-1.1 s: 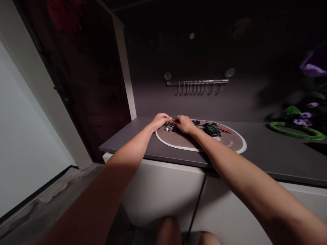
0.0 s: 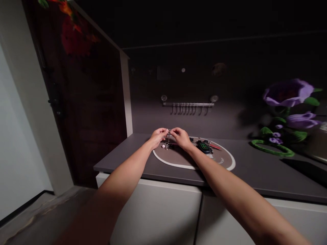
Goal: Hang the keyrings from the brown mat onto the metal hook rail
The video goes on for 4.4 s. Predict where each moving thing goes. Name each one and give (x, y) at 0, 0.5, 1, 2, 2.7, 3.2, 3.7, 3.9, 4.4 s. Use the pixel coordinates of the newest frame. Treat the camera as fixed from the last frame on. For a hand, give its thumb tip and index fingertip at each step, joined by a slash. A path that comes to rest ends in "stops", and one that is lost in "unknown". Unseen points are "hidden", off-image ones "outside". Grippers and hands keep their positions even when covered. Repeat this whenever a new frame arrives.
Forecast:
small silver keyring with keys: (169, 135) (173, 121) (172, 113) hidden (173, 116) stops
bunch of silver keys: (167, 147) (167, 147) (167, 147) (167, 147) (167, 147) (167, 147) (166, 145) (167, 144) (166, 138)
left hand: (169, 130)/(168, 131) (167, 133)/(167, 137) (167, 134)/(167, 137) (165, 135)/(167, 138) (165, 139)/(166, 139) (166, 143)/(167, 143) (164, 143)/(166, 143) (164, 140)/(165, 140) (164, 134)/(164, 134)
right hand: (171, 131)/(170, 133) (174, 117)/(175, 118) (174, 108)/(173, 109) unknown

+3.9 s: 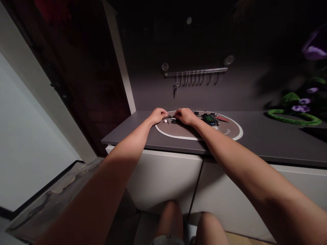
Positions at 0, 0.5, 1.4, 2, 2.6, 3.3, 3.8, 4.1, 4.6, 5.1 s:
bunch of silver keys: (170, 118) (169, 112) (173, 107) (176, 108) (182, 103) (182, 87) (182, 90) stops
left hand: (167, 115)/(169, 116) (168, 108)/(168, 109) (165, 106)/(166, 105) (169, 108)/(170, 108) (174, 111)/(175, 114) (175, 111)/(176, 116) (174, 111)/(175, 115) (174, 111)/(175, 115) (172, 112)/(173, 113) (172, 116)/(171, 116)
right hand: (176, 116)/(175, 116) (176, 115)/(174, 114) (175, 108)/(174, 109) (177, 103)/(178, 105) (182, 94)/(184, 99) (187, 77)/(185, 80) (186, 81)/(184, 84) (185, 86)/(183, 86) (183, 96)/(183, 94) (178, 115)/(175, 115)

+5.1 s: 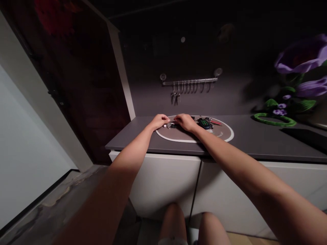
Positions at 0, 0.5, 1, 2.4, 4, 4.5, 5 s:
keyring with pink loop strap: (171, 125) (171, 125) (171, 121) (171, 119) (185, 98) (182, 99) (183, 100)
left hand: (171, 121)/(170, 122) (170, 125)/(168, 126) (170, 118)/(169, 120) (167, 107)/(168, 110) (176, 110)/(177, 112) stops
right hand: (176, 120)/(173, 120) (174, 122)/(173, 122) (174, 120)/(173, 120) (170, 115)/(170, 115) (183, 88)/(181, 94) (185, 88)/(181, 93) (185, 92)/(183, 94)

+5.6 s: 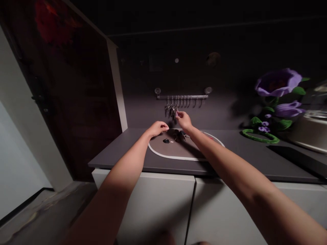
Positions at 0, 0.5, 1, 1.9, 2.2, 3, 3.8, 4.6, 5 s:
black-headed key on a ring: (167, 141) (167, 141) (167, 141) (171, 130) (171, 128) (174, 127) (181, 108) stops
left hand: (169, 129)/(169, 129) (166, 139)/(168, 139) (166, 139)/(166, 139) (172, 126)/(170, 127) (171, 124)/(170, 125) (174, 124)/(172, 125) (174, 129)/(175, 132) stops
right hand: (176, 116)/(176, 113) (172, 136)/(169, 135) (172, 137)/(170, 137) (173, 131)/(172, 129) (173, 127)/(173, 127) (175, 124)/(176, 125) (182, 103)/(181, 105) (181, 104)/(178, 105) (181, 106)/(180, 106)

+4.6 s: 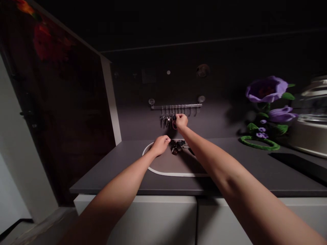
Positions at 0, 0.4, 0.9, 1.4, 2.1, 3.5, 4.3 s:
left hand: (169, 140)/(170, 143) (168, 140)/(169, 143) (166, 141)/(168, 142) (173, 141)/(175, 140) (173, 149)/(176, 144) (173, 144)/(174, 143) (174, 141)/(174, 139)
right hand: (176, 113)/(173, 115) (175, 115)/(175, 116) (176, 122)/(177, 120) (179, 134)/(178, 131) (179, 144)/(175, 142) (175, 143)/(172, 143) (177, 137)/(177, 138)

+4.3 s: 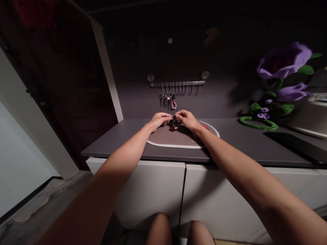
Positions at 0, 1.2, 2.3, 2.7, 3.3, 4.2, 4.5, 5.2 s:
keyring with dark keys: (174, 120) (178, 97) (178, 98) (176, 97) stops
keyring with brown fob: (173, 129) (173, 129) (173, 129) (173, 129) (173, 129) (173, 126) (173, 125) (173, 120)
left hand: (172, 118)/(172, 117) (172, 118)/(172, 122) (169, 119)/(170, 121) (167, 118)/(170, 120) (167, 121)/(170, 119) (166, 123)/(170, 122) (170, 123)/(170, 123) (168, 112)/(169, 113)
right hand: (175, 115)/(175, 116) (180, 88)/(178, 90) (180, 96)/(178, 95) (180, 100)/(179, 98) (177, 120)/(175, 120) (173, 123)/(173, 119) (174, 118)/(173, 114) (180, 113)/(179, 111)

